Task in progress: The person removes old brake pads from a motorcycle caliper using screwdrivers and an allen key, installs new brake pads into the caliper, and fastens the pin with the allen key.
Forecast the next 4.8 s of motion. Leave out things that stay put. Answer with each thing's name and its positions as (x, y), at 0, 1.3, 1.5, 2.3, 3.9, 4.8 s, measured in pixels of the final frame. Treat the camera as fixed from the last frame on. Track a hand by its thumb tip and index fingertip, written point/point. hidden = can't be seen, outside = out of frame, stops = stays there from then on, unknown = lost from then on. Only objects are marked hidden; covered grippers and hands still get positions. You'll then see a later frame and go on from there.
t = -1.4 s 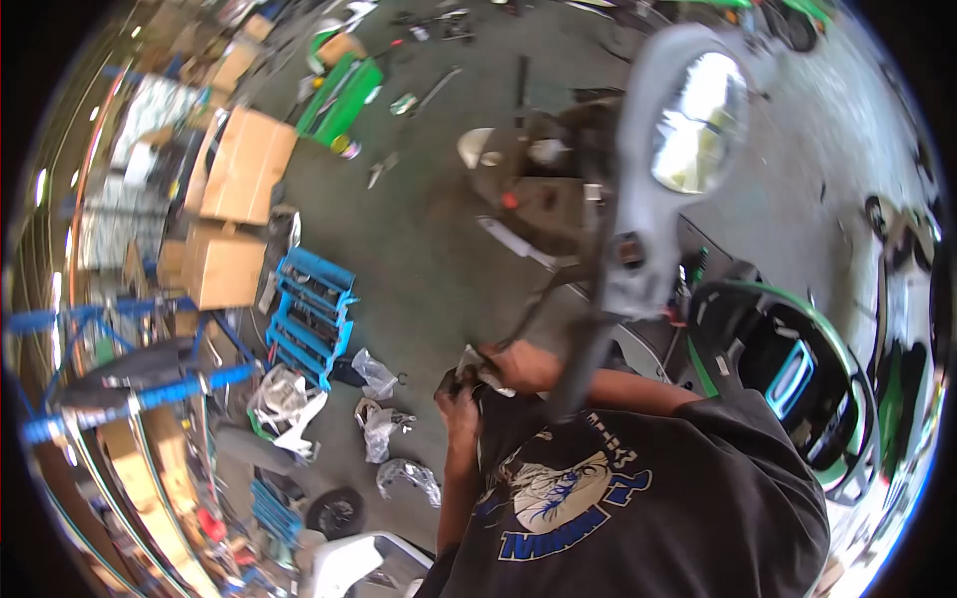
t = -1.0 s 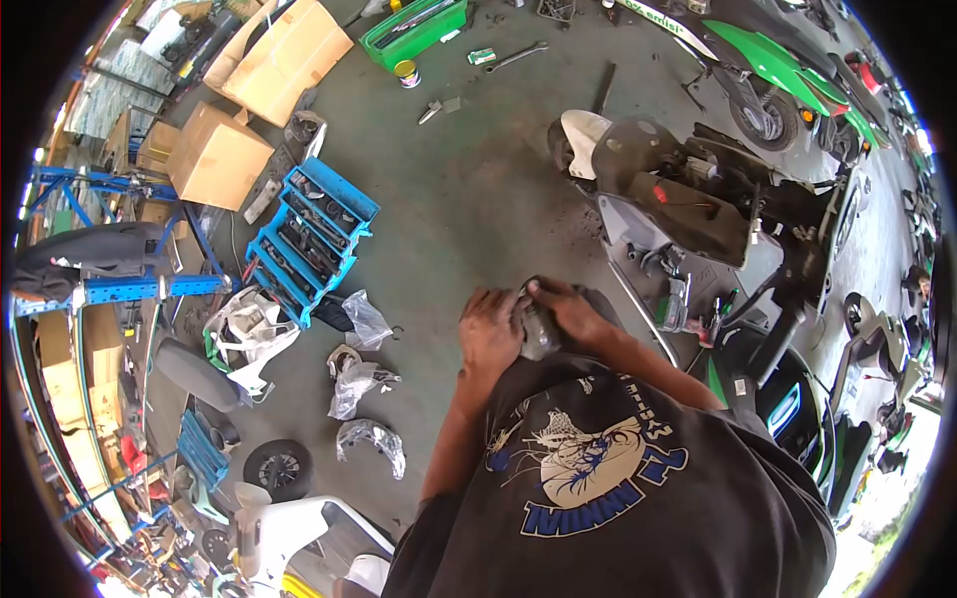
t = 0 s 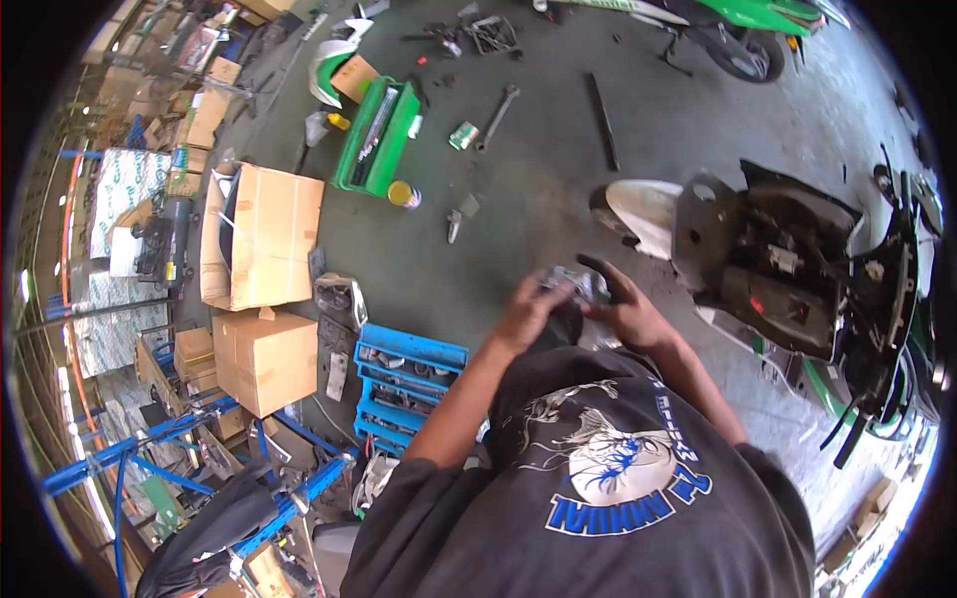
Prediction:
crumpled white plastic wrapper: (573, 284) (446, 4) outside (545, 69) hidden hidden
new dark brake pads: (592, 287) (455, 2) outside (558, 66) hidden hidden
left hand: (565, 285)/(567, 282) outside outside (473, 67)/(469, 72) unknown
right hand: (582, 311)/(581, 258) (451, 6)/outside outside (567, 66)/(563, 66) unknown

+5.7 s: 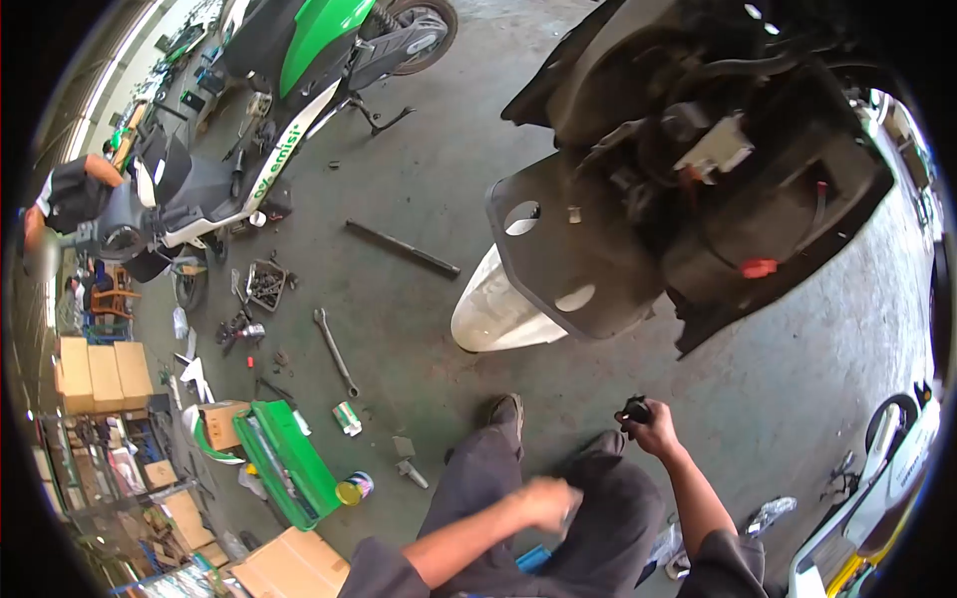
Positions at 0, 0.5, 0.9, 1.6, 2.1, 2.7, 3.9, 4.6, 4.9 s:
crumpled white plastic wrapper: (570, 511) (497, 334) (571, 363) (585, 389) stops
new dark brake pads: (639, 410) (625, 345) (638, 351) (680, 341) (686, 310) (691, 260) stops
silver allen key: hidden (626, 347) (633, 353) (656, 356) (656, 356) (656, 356) (642, 342) (652, 380) (665, 382)
grey brake caliper with hoses: hidden hidden (625, 317) (636, 309) (627, 323) (639, 357) (659, 395) (633, 396) (644, 392)
left hand: (558, 534)/(565, 508) (496, 333)/(496, 339) (568, 361)/(570, 351) (615, 312)/(610, 299) (596, 323)/(593, 319) (601, 334)/(610, 317) (623, 362)/(646, 346) (604, 330)/(631, 357) (604, 329)/(642, 350)
right hand: (620, 419)/(627, 421) (633, 347)/(632, 347) (639, 360)/(635, 352) (691, 325)/(687, 331) (688, 240)/(696, 245) (640, 349)/(663, 325) (628, 354)/(632, 354) (612, 404)/(636, 373) (621, 387)/(643, 369)

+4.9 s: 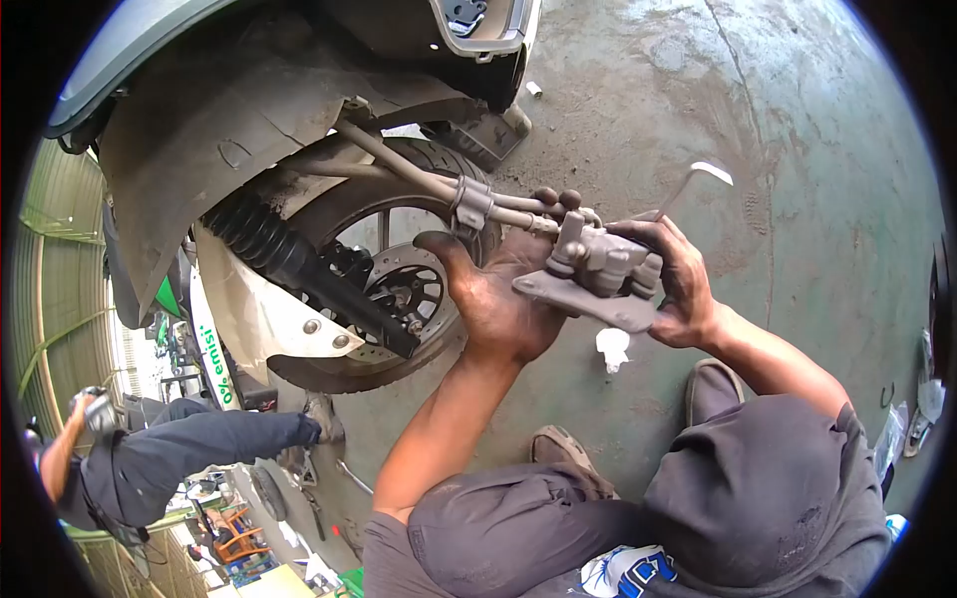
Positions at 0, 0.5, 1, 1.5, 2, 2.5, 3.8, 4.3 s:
silver allen key: (676, 197) (667, 180) (799, 163) (724, 214) (693, 274) (667, 263) (547, 180) (598, 292)
grey brake caliper with hoses: (598, 269) (589, 265) (639, 242) (617, 263) (575, 309) (587, 294) (545, 276) (517, 281)
left hand: (412, 238)/(554, 193) (467, 290)/(556, 188) (633, 353)/(640, 179) (545, 384)/(549, 223) (503, 396)/(488, 285) (528, 402)/(506, 288) (454, 305)/(515, 222) (428, 321)/(462, 240)
right hand: (619, 303)/(619, 228) (617, 333)/(604, 236) (796, 195)/(817, 151) (709, 229)/(690, 232) (675, 307)/(669, 280) (661, 288)/(654, 277) (612, 322)/(588, 302) (736, 347)/(687, 302)

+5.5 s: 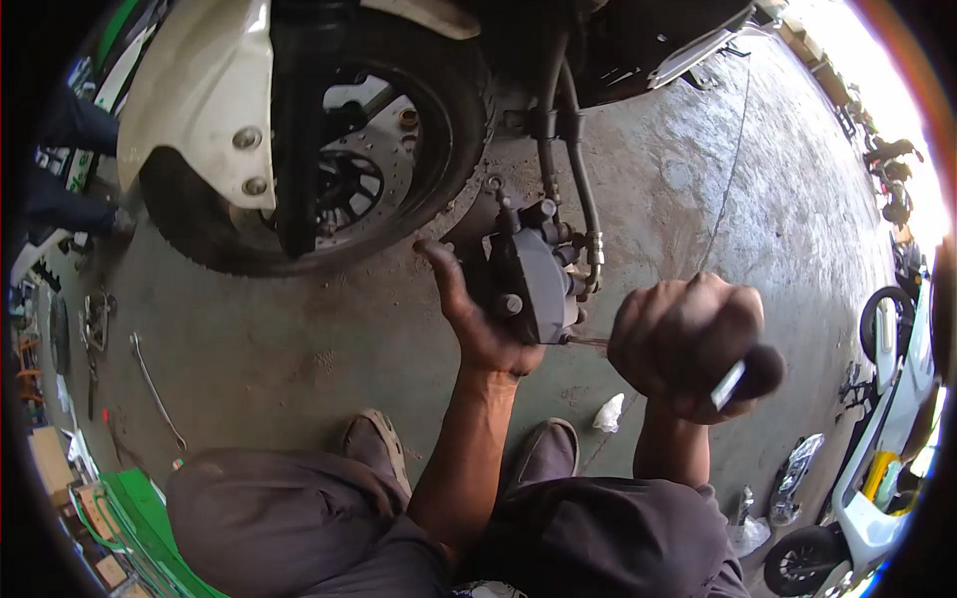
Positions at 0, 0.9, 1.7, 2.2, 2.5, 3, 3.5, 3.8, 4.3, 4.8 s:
silver allen key: (658, 359) (687, 272) (683, 285) (680, 294) (668, 280) (651, 259) (638, 302) (584, 304) (575, 308) (556, 319)
grey brake caliper with hoses: (534, 281) (505, 237) (511, 251) (509, 253) (510, 253) (513, 255) (520, 249) (521, 251) (514, 247) (511, 256)
left hand: (416, 247)/(508, 206) (413, 202)/(491, 165) (421, 211)/(513, 180) (425, 217)/(507, 190) (403, 217)/(498, 176) (425, 212)/(511, 185) (412, 208)/(502, 178) (412, 208)/(507, 182) (402, 212)/(501, 184) (388, 242)/(490, 185)
right hand: (785, 393)/(701, 374) (698, 289)/(687, 216) (777, 391)/(684, 344) (761, 286)/(664, 193) (681, 396)/(577, 380) (696, 315)/(625, 226) (645, 332)/(640, 174) (779, 240)/(655, 258) (764, 375)/(691, 346) (775, 375)/(698, 287)

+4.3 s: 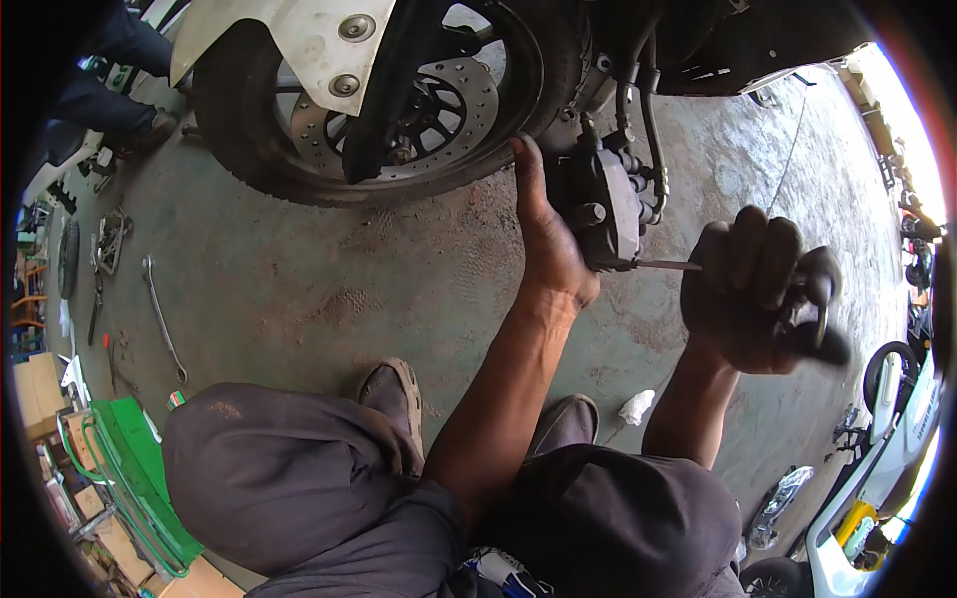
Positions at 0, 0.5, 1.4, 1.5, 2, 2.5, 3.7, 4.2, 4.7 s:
silver allen key: (694, 268) (676, 274) (774, 288) (781, 289) (777, 254) hidden outside outside outside
grey brake caliper with hoses: (607, 206) (606, 213) (598, 182) (607, 175) (611, 196) (605, 156) hidden hidden hidden
left hand: (504, 146)/(598, 144) (486, 172)/(590, 142) (526, 182)/(603, 146) (540, 183)/(608, 148) (553, 175)/(613, 159) (597, 132)/(630, 155) (720, 473)/(705, 443) (720, 469)/(704, 434) (712, 460)/(694, 420)
right hand: (840, 357)/(796, 317) (845, 360)/(806, 268) (835, 303)/(794, 300) (835, 345)/(817, 299) (810, 281)/(819, 261) (851, 224)/(843, 209) outside outside outside

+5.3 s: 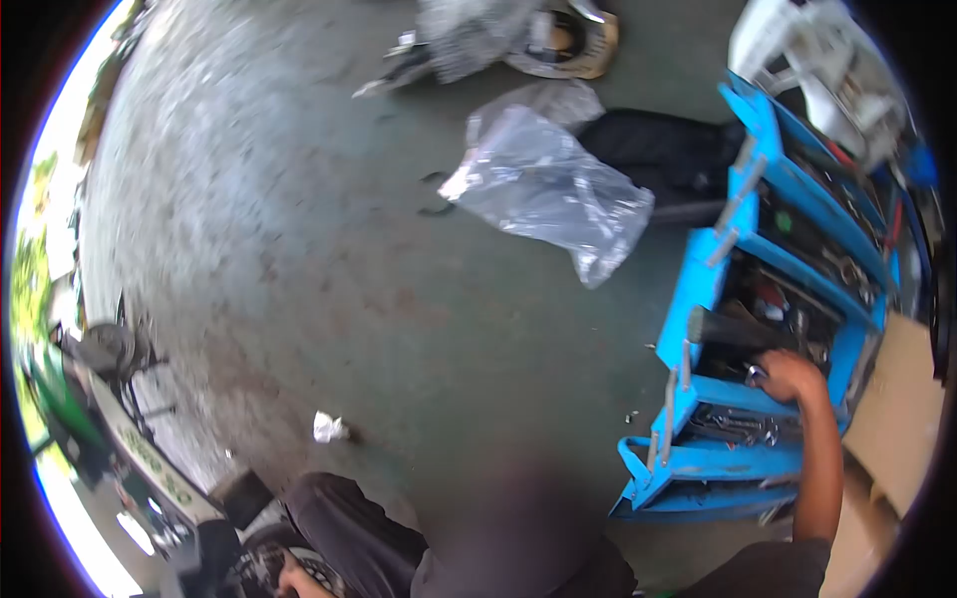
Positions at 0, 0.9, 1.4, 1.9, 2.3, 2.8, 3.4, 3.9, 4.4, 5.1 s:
silver allen key: (758, 374) (443, 459) (307, 461) (173, 534) (177, 528) stops
grey brake caliper with hoses: (266, 568) (285, 566) (281, 562) (277, 578) (284, 574) (259, 557) (259, 539) (261, 537) (263, 544) (267, 564)
yellow and black screwdriver: hidden (306, 488) (307, 509) stops
scooter front wheel with white fender: (293, 589) (293, 589) (293, 589) (293, 589) (293, 589) (293, 589) (293, 589) (309, 595) outside outside
left hand: (265, 589)/(257, 551) (290, 569)/(275, 557) (292, 566)/(273, 555) outside/(274, 569) (299, 595)/(277, 569) (275, 560)/(254, 542) outside outside outside (394, 584)/(390, 588)
right hand: (756, 385)/(759, 372) (332, 467)/(334, 456) (307, 478)/(300, 464) (172, 541)/(161, 531) (163, 525)/(159, 516) (275, 558)/(239, 552) (269, 538)/(244, 538) (270, 536)/(246, 537) (274, 545)/(249, 543) (271, 577)/(259, 550)

